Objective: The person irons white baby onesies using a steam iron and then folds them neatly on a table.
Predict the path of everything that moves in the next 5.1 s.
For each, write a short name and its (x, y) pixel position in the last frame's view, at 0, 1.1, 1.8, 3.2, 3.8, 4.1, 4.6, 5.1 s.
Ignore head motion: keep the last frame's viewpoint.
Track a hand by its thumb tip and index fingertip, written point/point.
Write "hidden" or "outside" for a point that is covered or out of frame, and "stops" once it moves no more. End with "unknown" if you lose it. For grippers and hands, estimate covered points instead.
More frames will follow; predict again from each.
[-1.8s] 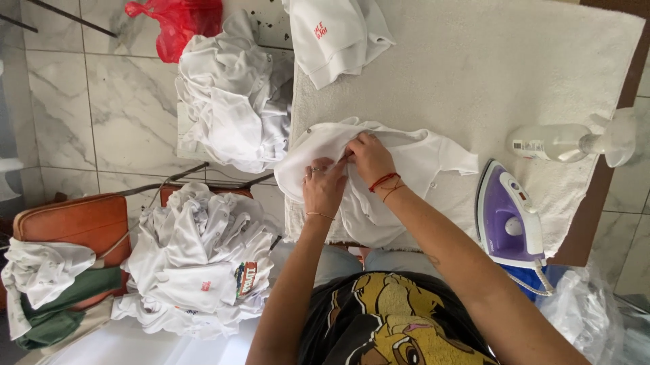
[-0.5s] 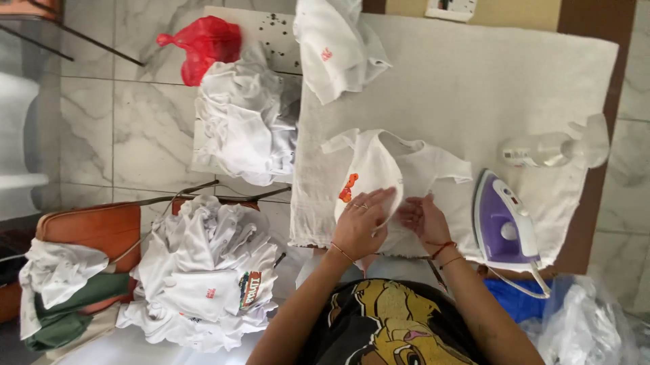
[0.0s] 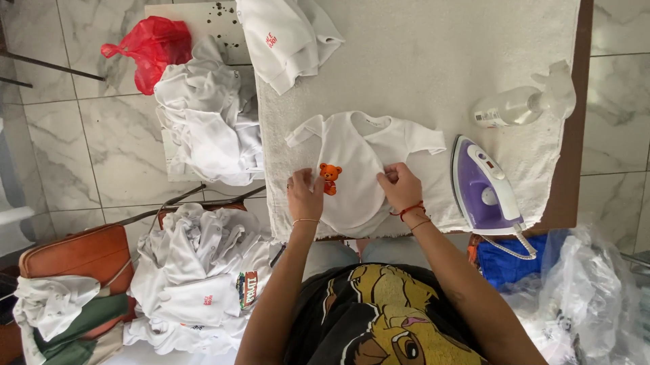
white baby onesie with orange bear: (355, 170) (362, 167) (368, 166) (372, 169) (361, 141) stops
left hand: (322, 180)/(310, 174) (292, 128)/(292, 124) (388, 164)/(391, 163) (391, 148)/(389, 134) (339, 188)/(350, 183) (339, 170)/(340, 162) (350, 177)/(354, 176) (341, 176)/(343, 175)
right hand: (378, 174)/(385, 172) (400, 168)/(402, 167) (406, 164)/(403, 161) (404, 145)/(411, 153) (386, 184)/(370, 180) (378, 164)/(384, 166) (367, 195)/(364, 184) (380, 180)/(376, 176)

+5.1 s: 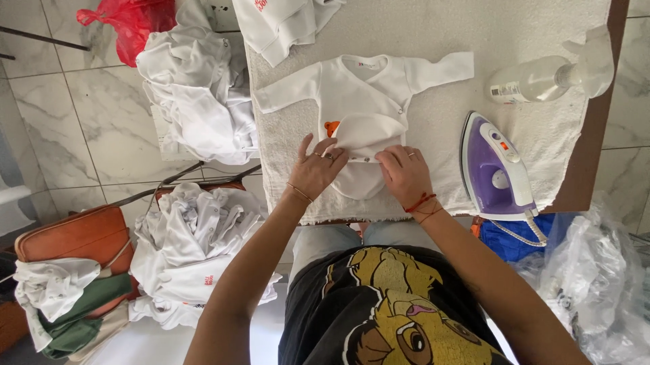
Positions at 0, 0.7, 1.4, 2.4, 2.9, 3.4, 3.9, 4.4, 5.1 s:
purple and white steam iron: (499, 168) (499, 168) (499, 168) (499, 168) (499, 168) (499, 168) (499, 168) (492, 166) (382, 209)
left hand: (342, 157)/(344, 156) (338, 181)/(343, 179) (355, 197)/(350, 174) (348, 178)/(340, 177) (350, 176)/(343, 176) (353, 163)/(353, 168) (337, 190)/(329, 183) (334, 184)/(330, 186) (317, 175)/(317, 174)
right hand: (383, 161)/(379, 157) (374, 182)/(372, 180) (367, 182)/(365, 178) (363, 177)/(365, 176) (364, 177)/(366, 178) (365, 182)/(366, 170) (381, 187)/(384, 179) (481, 173)/(522, 158) (363, 220)/(367, 194)

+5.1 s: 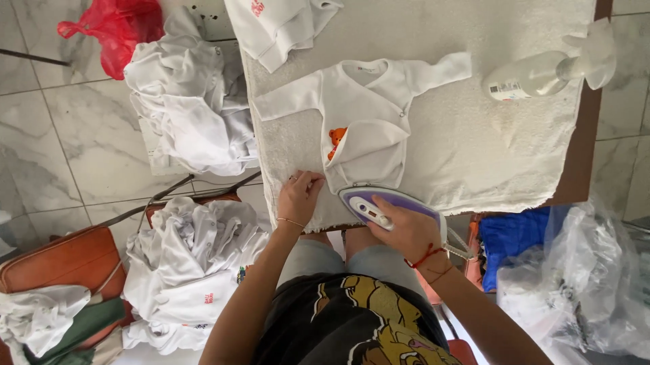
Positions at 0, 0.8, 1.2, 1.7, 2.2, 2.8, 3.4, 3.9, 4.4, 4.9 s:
white baby onesie with orange bear: (366, 124) (368, 120) (368, 118) (367, 123) (367, 123) (365, 125) (348, 151) (341, 161) (341, 154) (339, 149)
purple and white steam iron: (388, 213) (473, 211) (509, 209) (532, 132) (528, 156) (537, 156) stops
left hand: (321, 181)/(321, 180) (363, 157)/(359, 155) (345, 169)/(349, 151) (348, 192)/(366, 192) (330, 216)/(340, 214) (286, 112)/(275, 102) (213, 213)/(232, 220) (318, 214)/(336, 212) (313, 221)/(318, 230) (343, 207)/(335, 208)
right hand: (372, 225)/(374, 198) (464, 207)/(482, 185) (508, 203)/(517, 181) (529, 164)/(567, 134) (512, 182)/(541, 171) (422, 74)/(425, 54) (491, 156)/(477, 166) (430, 195)/(425, 186) (369, 223)/(359, 231) (380, 198)/(376, 202)

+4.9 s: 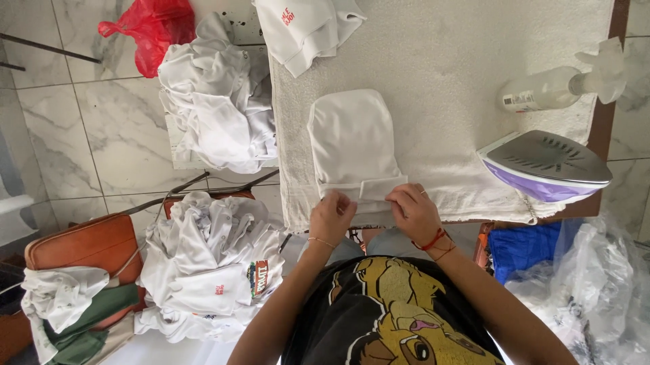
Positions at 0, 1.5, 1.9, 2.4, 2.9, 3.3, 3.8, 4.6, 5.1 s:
white baby onesie with orange bear: (354, 150) (353, 153) (355, 165) (354, 167) (355, 188) (355, 191) (354, 186) outside outside
white baby hat with red lettering: (295, 29) (295, 29) (295, 29) (295, 29) (295, 29) (295, 29) (295, 29) (295, 29) (292, 1)
left hand: (356, 205)/(348, 206) (334, 132)/(308, 118) (313, 138)/(320, 121) (300, 141)/(313, 146) (323, 192)/(326, 196) (346, 186)/(349, 162) (345, 199)/(337, 181) (379, 13)/outside (314, 27)/(306, 1)
right hand: (392, 198)/(388, 201) (371, 122)/(394, 99) (388, 131)/(381, 122) (396, 142)/(386, 144) (392, 189)/(392, 191) (358, 187)/(355, 160) (367, 199)/(364, 169) (452, 19)/outside (411, 68)/(409, 41)

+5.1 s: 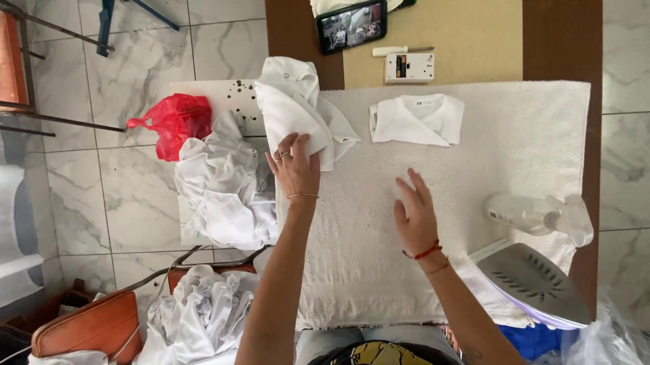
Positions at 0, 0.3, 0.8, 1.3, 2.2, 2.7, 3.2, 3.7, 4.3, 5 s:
purple and white steam iron: (531, 284) (531, 284) (526, 289) (384, 265) (397, 250) (491, 288) (486, 260) stops
white baby hat with red lettering: (297, 127) (300, 152) (371, 283) (371, 283) (371, 283) (389, 275) (399, 251) (423, 172) (481, 121) (498, 124)
left hand: (315, 155)/(307, 139) (312, 182)/(307, 180) (363, 303)/(348, 294) (354, 300)/(345, 299) (331, 295)/(326, 293) (378, 283)/(378, 269) (379, 275)/(378, 245) (400, 153)/(392, 159) (391, 125)/(377, 116) (386, 118)/(373, 113)
right hand: (400, 200)/(396, 179) (457, 312)/(462, 309) (525, 318)/(552, 316) (371, 269)/(397, 267) (390, 260)/(419, 256) (477, 281)/(516, 266) (423, 263)/(423, 242) (459, 167)/(461, 159) (512, 96)/(511, 94) (455, 112)/(466, 106)

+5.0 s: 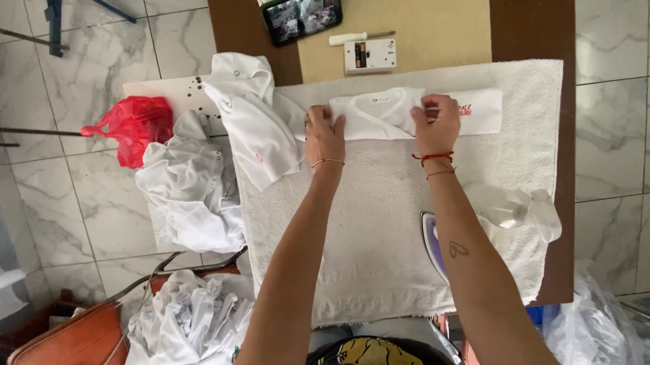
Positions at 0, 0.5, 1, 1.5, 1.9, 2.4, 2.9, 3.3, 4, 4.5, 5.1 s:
purple and white steam iron: (434, 243) (434, 243) (449, 291) (371, 309) (349, 312) (354, 278) (443, 267) (455, 259) stops
white baby hat with red lettering: (265, 150) (266, 146) (340, 267) (333, 297) (333, 297) (333, 297) (351, 303) (362, 308) (505, 231) (479, 112) (467, 124)
left hand: (342, 119)/(327, 115) (276, 174)/(270, 166) (369, 294)/(368, 279) (327, 292)/(318, 295) (292, 293)/(290, 292) (285, 288)/(285, 285) (347, 303)/(347, 281) (339, 304)/(318, 264) (458, 191)/(440, 177) (428, 139)/(430, 120) (264, 197)/(275, 179)
right hand: (415, 107)/(425, 101) (368, 198)/(369, 189) (455, 293)/(479, 274) (371, 305)/(374, 282) (347, 325)/(333, 303) (346, 300)/(339, 274) (430, 281)/(460, 263) (395, 298)/(396, 261) (557, 228)/(561, 206) (505, 106)/(503, 82) (556, 278)/(565, 277)

